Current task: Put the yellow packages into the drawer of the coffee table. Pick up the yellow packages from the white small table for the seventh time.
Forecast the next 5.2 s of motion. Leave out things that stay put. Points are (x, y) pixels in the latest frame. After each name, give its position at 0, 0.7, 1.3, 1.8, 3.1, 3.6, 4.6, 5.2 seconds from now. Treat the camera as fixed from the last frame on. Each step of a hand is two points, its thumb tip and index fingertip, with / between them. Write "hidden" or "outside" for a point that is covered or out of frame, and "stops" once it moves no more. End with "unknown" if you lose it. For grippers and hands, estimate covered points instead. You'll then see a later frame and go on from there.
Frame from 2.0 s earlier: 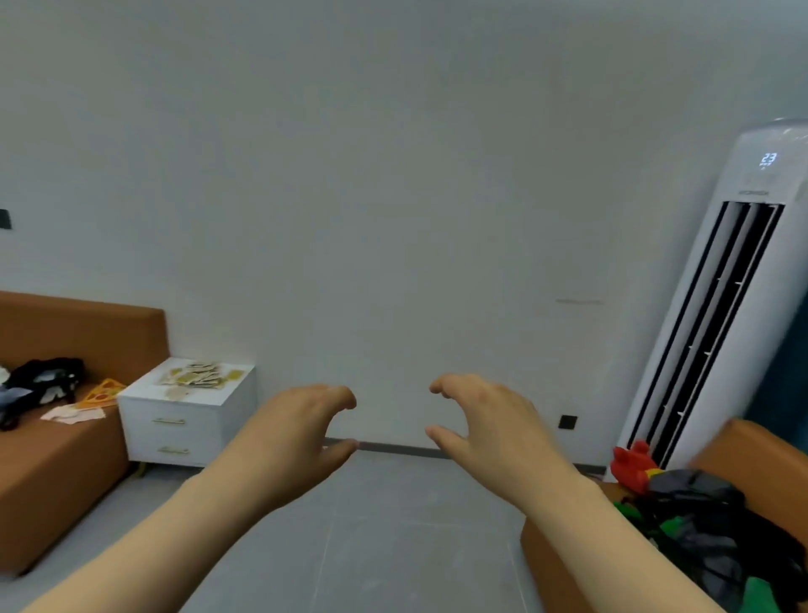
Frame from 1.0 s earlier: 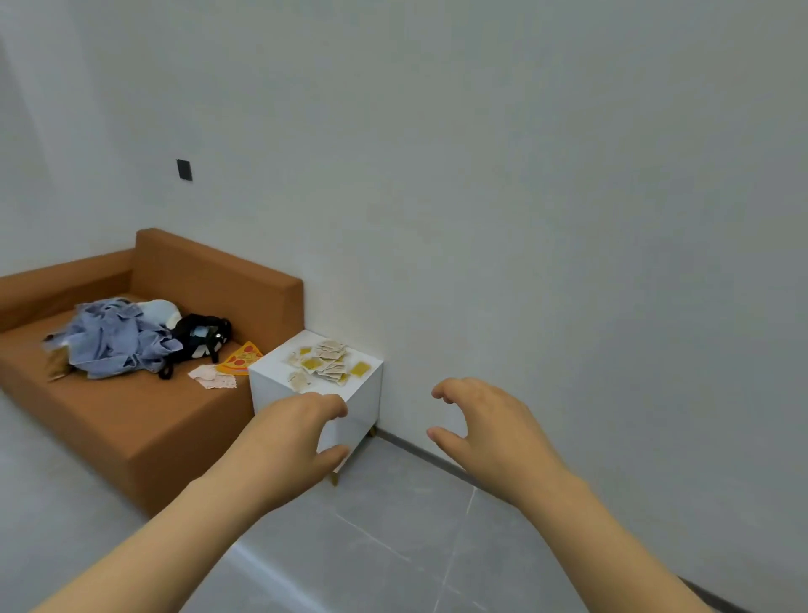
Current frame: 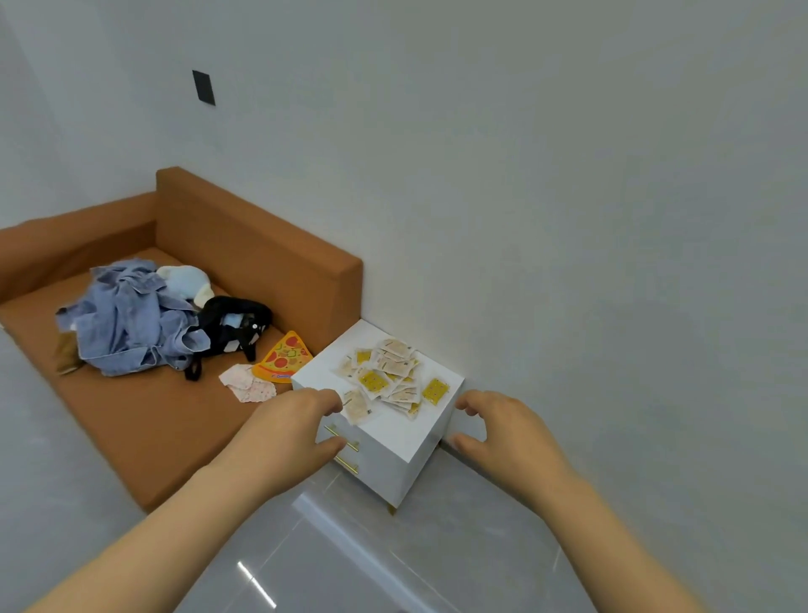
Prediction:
bunch of yellow packets, beige label side up: (395, 349) (395, 349) (395, 349) (395, 349) (399, 353) (394, 355) (379, 293) (467, 174)
bunch of yellow packets, beige label side up: (394, 365) (394, 365) (394, 365) (394, 365) (391, 365) (397, 365) (416, 298) (491, 172)
left hand: (349, 430)/(349, 400) (360, 300)/(357, 291) (375, 293)/(373, 291) (387, 331)/(390, 324) (392, 357)/(399, 342) (389, 357)/(392, 345) (377, 294)/(378, 289) (455, 184)/(464, 169)
right hand: (454, 429)/(452, 396) (432, 321)/(435, 314) (411, 320)/(422, 322) (405, 346)/(414, 348) (395, 363)/(414, 369) (405, 364)/(412, 368) (424, 304)/(421, 305) (504, 192)/(494, 194)

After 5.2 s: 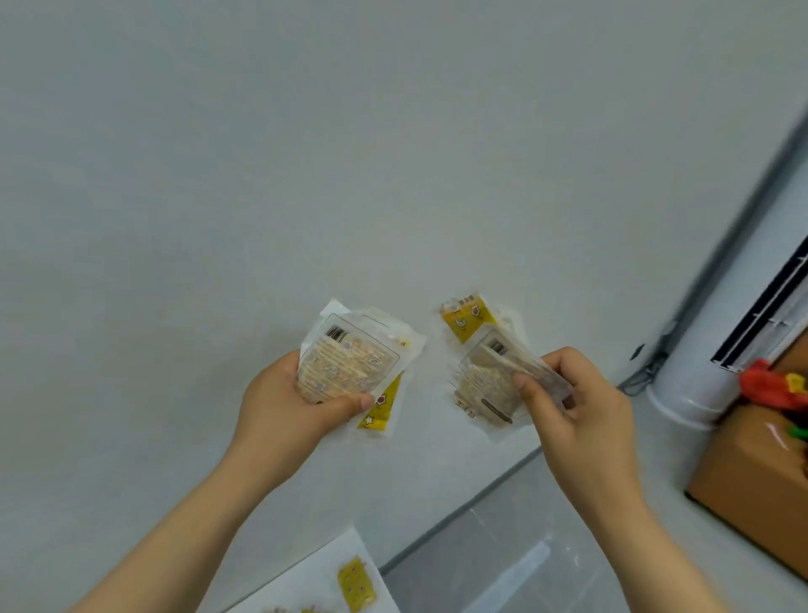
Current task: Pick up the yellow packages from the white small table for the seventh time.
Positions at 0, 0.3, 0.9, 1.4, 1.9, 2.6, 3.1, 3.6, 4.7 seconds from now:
bunch of yellow packets, beige label side up: (357, 367) (620, 300) outside outside outside hidden hidden hidden hidden
bunch of yellow packets, beige label side up: (495, 367) outside hidden outside hidden hidden hidden hidden hidden
left hand: (368, 400)/(351, 366) (664, 342)/(634, 291) outside outside outside unknown
right hand: (520, 375)/(527, 393) outside outside unknown

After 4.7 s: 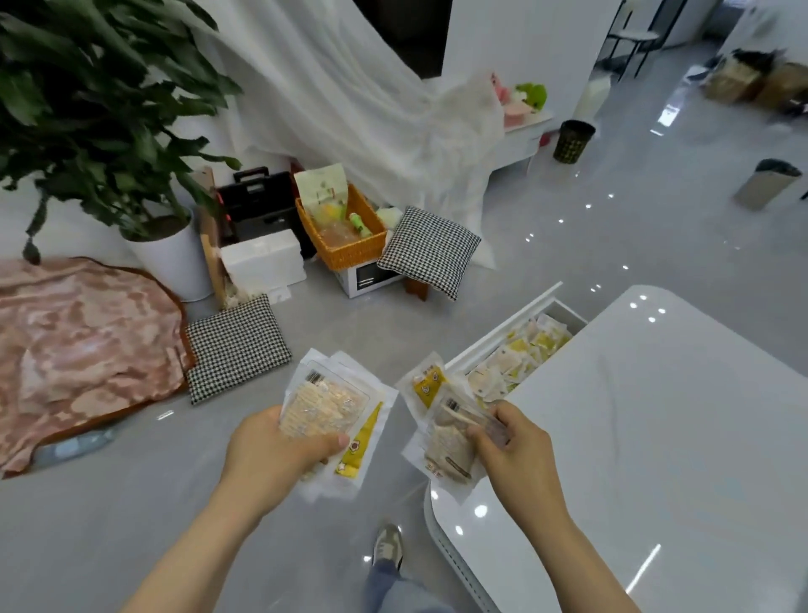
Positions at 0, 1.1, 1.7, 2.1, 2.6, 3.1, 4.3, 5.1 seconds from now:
bunch of yellow packets, beige label side up: (336, 420) (390, 249) (460, 220) (492, 226) (521, 220) (548, 243) (564, 308) (561, 308)
bunch of yellow packets, beige label side up: (448, 426) (440, 267) (504, 244) (530, 242) (531, 231) (554, 251) (552, 292) (574, 313)
left hand: (344, 439)/(334, 424) (386, 221)/(384, 216) (461, 189)/(466, 188) (497, 192)/(502, 194) (526, 187)/(530, 186) (560, 214)/(562, 214) (574, 284)/(578, 288) (577, 272)/(581, 279)
right hand: (475, 428)/(481, 436) (458, 276)/(456, 270) (517, 256)/(516, 254) (541, 259)/(538, 258) (530, 245)/(528, 246) (549, 265)/(550, 260) (552, 299)/(552, 301) (568, 319)/(573, 326)

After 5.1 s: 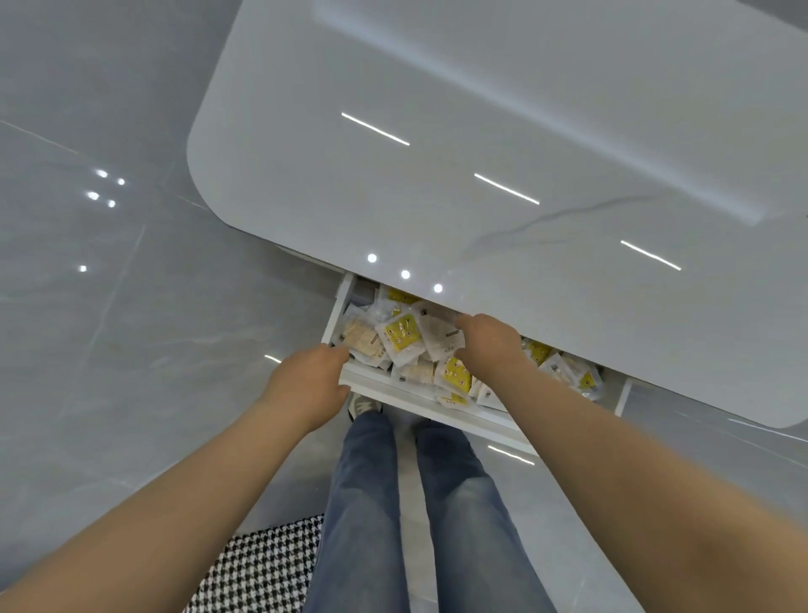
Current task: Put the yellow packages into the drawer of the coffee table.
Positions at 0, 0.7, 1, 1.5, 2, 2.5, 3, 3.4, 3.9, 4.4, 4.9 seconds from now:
bunch of yellow packets, beige label side up: (438, 334) (464, 374) (464, 374) hidden hidden hidden hidden hidden hidden hidden hidden
left hand: (349, 376)/(343, 354) (466, 402)/(458, 339) unknown
right hand: (466, 343)/(461, 324) (720, 448)/(702, 366) unknown

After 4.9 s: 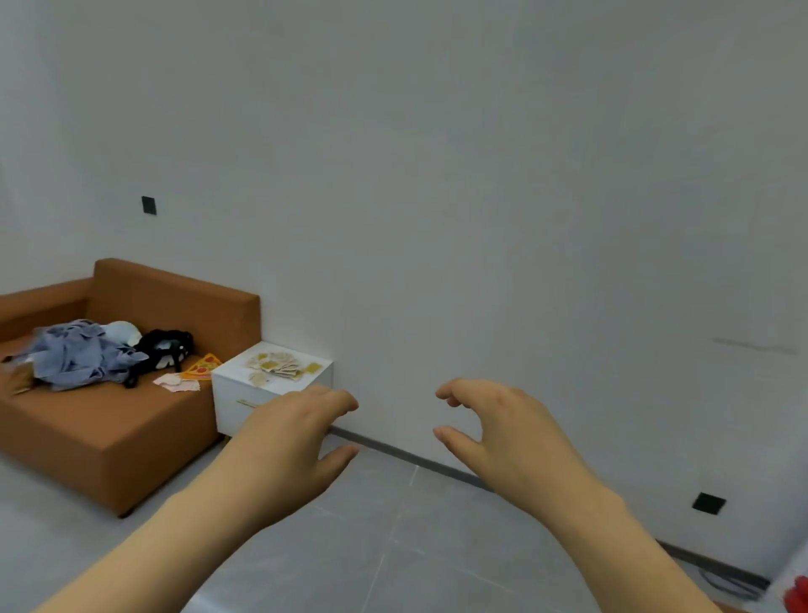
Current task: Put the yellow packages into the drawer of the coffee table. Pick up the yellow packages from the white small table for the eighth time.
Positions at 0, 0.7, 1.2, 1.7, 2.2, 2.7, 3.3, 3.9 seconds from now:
left hand: (369, 436)/(372, 390) (285, 355)/(285, 341) (280, 323)/(277, 316) (239, 310)/(238, 306) (241, 310)/(241, 310) (252, 320)/(245, 321) (263, 355)/(250, 359) (270, 363)/(249, 371)
right hand: (432, 419)/(431, 381) (330, 345)/(330, 335) (321, 315)/(320, 309) (282, 307)/(283, 305) (283, 309)/(285, 309) (290, 314)/(292, 316) (288, 342)/(294, 345) (284, 357)/(297, 362)

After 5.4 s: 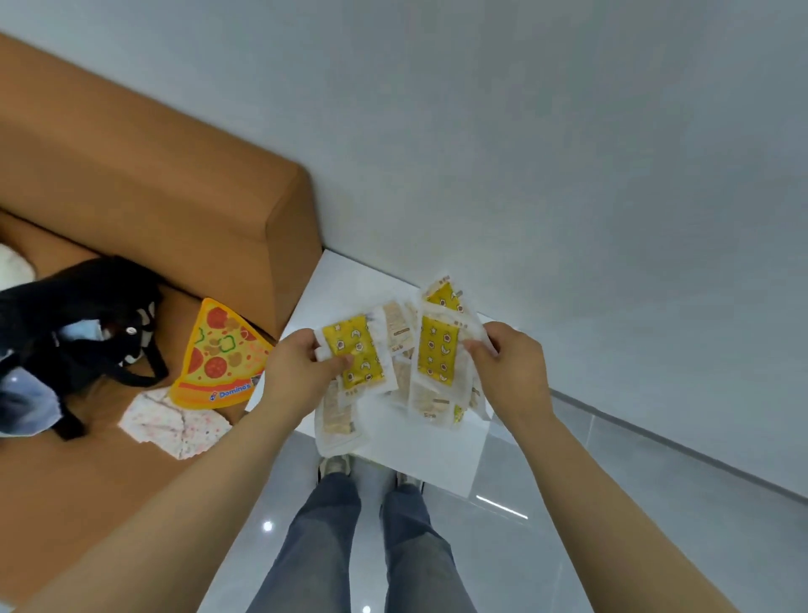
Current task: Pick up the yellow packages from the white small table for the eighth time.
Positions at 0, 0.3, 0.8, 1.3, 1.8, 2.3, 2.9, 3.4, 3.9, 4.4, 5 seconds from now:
bunch of packets, yellow patterned side up: (351, 364) (349, 312) hidden hidden hidden hidden hidden hidden hidden hidden hidden
fanned bunch of packets, yellow patterned side up: (446, 344) (493, 310) hidden hidden hidden hidden hidden hidden hidden hidden hidden
left hand: (349, 354)/(335, 353) (347, 301)/(336, 287) unknown
right hand: (473, 336)/(486, 360) (538, 299)/(546, 340) unknown

